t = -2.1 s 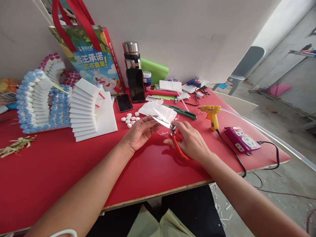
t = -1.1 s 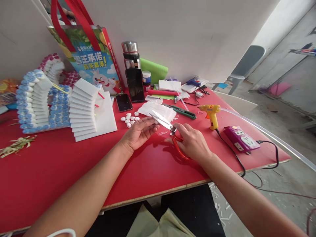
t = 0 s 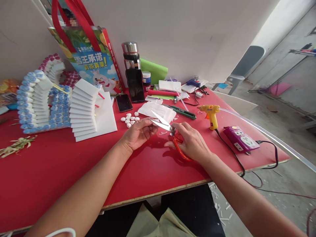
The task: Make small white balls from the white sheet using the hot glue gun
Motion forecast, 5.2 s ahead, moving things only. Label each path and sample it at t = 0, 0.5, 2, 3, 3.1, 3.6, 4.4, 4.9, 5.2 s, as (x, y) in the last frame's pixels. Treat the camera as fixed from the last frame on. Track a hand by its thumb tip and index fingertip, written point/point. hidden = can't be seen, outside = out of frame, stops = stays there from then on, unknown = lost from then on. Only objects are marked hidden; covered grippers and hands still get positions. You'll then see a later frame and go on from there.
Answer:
red and yellow handled scissors: (175, 135) (175, 135) (176, 134) (177, 134) (177, 134) (180, 131) (191, 129) (195, 129) (195, 129)
left hand: (153, 121)/(156, 121) (155, 122)/(156, 123) (158, 122)/(156, 117) (160, 123)/(158, 118) (160, 123)/(158, 118) (160, 123)/(158, 118) (159, 128)/(157, 127) (158, 128)/(156, 127) (155, 125)/(157, 124)
right hand: (165, 143)/(170, 128) (167, 140)/(172, 131) (171, 141)/(174, 126) (170, 139)/(174, 128) (170, 140)/(174, 128) (175, 133)/(179, 126) (189, 131)/(190, 127) unknown

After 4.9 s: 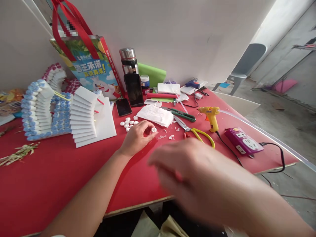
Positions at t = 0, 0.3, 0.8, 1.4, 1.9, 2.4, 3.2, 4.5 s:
small white ball: (154, 130) (152, 128) (149, 125) (151, 127) (153, 124) (152, 127) (134, 116) hidden
left hand: (157, 132)/(155, 132) (153, 130)/(156, 129) (151, 127)/(150, 121) (153, 128)/(153, 122) (154, 125)/(155, 123) (153, 125)/(153, 130) (139, 117)/(137, 116) (130, 118)/(135, 115)

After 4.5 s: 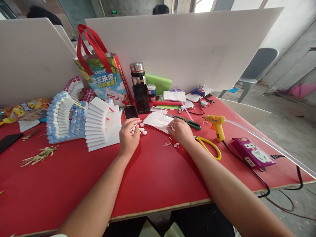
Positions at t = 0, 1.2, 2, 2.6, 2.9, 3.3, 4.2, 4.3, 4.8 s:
thin white sheet: (159, 122) (149, 133) (166, 140) (167, 138) (167, 141) (164, 139) (166, 143) (168, 143) (168, 140)
left hand: (137, 125)/(142, 122) (139, 130)/(141, 121) (153, 132)/(156, 130) (149, 133)/(154, 131) (146, 134)/(157, 128) (152, 131)/(156, 128) (157, 135)/(159, 127) (156, 134)/(159, 130) (150, 132)/(156, 132)
right hand: (170, 127)/(168, 130) (172, 124)/(173, 123) (162, 133)/(163, 130) (166, 125)/(165, 126) (166, 128)/(163, 130) (163, 129)/(163, 127) (161, 135)/(161, 135) (162, 134)/(160, 132) (167, 132)/(164, 131)

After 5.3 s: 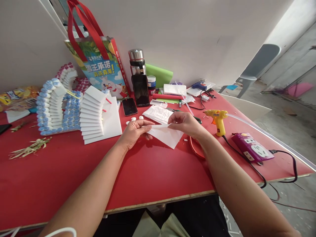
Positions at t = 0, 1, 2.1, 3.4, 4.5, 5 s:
thin white sheet: (166, 134) (171, 141) (166, 134) (179, 144) hidden (181, 146)
left hand: (154, 126)/(154, 125) (157, 127)/(158, 129) (148, 123)/(149, 122) (158, 133)/(159, 137) (158, 131)/(156, 139) (159, 131)/(157, 137)
right hand: (170, 126)/(169, 124) (161, 131)/(160, 131) (185, 105)/(176, 110) (158, 132)/(164, 136) (160, 135)/(163, 138) (161, 132)/(163, 137)

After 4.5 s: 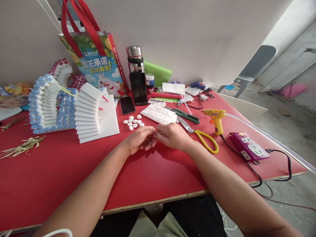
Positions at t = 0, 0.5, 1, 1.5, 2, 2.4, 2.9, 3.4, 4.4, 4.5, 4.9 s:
thin white sheet: hidden (179, 145) (177, 146) (173, 143) (170, 140) (170, 140) (169, 140) (171, 141) (169, 139) stops
left hand: (156, 130)/(154, 138) (157, 130)/(154, 136) (157, 133)/(152, 138) (154, 128)/(152, 135) (157, 124)/(155, 133) (153, 128)/(153, 133) (151, 127)/(155, 122) (158, 127)/(162, 122) (157, 123)/(160, 123) (157, 123)/(160, 122) (158, 125)/(160, 126)
right hand: (158, 134)/(161, 138) (159, 132)/(161, 137) (160, 131)/(162, 135) (159, 131)/(158, 134) (159, 126)/(162, 129) (159, 128)/(160, 132) (158, 125)/(159, 131) (159, 126)/(160, 128) (158, 122)/(158, 125) (158, 124)/(161, 126) (158, 125)/(161, 131)

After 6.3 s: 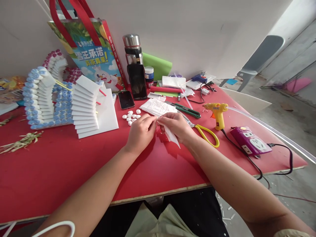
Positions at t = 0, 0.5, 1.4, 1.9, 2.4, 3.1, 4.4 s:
right hand: (157, 120)/(161, 123) (157, 119)/(160, 119) (157, 118)/(158, 120) (156, 118)/(160, 121) (156, 119)/(157, 122) (161, 110)/(156, 123) (158, 118)/(160, 122)

